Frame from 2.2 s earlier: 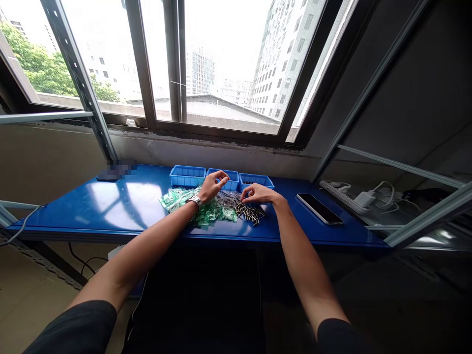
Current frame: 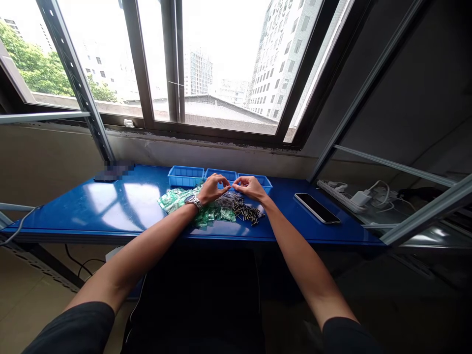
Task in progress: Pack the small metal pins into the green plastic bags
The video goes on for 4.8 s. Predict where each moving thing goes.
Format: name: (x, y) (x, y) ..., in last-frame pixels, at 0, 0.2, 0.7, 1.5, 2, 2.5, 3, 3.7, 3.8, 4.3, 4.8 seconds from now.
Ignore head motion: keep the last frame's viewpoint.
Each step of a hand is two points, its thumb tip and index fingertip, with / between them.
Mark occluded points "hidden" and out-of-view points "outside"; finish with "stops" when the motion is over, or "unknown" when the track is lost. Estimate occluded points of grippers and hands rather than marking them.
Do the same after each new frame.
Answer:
small metal pin: (232, 186) (232, 185) (231, 182) (231, 184) (229, 183) (232, 183) (229, 183) (232, 182) (231, 182) (248, 177) hidden
right hand: (232, 186)/(234, 188) (232, 186)/(233, 187) (231, 183)/(233, 183) (230, 184)/(232, 183) (229, 187)/(230, 186) (230, 183)/(232, 183) (229, 186)/(231, 186) (231, 182)/(232, 182) (231, 182)/(233, 183) (246, 176)/(248, 178) (245, 193)/(250, 195)

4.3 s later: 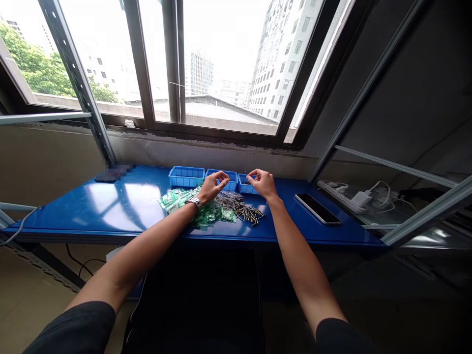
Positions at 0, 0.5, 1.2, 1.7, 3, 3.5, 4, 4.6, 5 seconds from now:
small metal pin: hidden hidden (245, 196) (237, 182) (234, 183) stops
right hand: (247, 177)/(249, 178) (245, 193)/(250, 196) (245, 195)/(248, 199) (237, 183)/(239, 185) (234, 184)/(236, 185) (232, 185)/(234, 186) stops

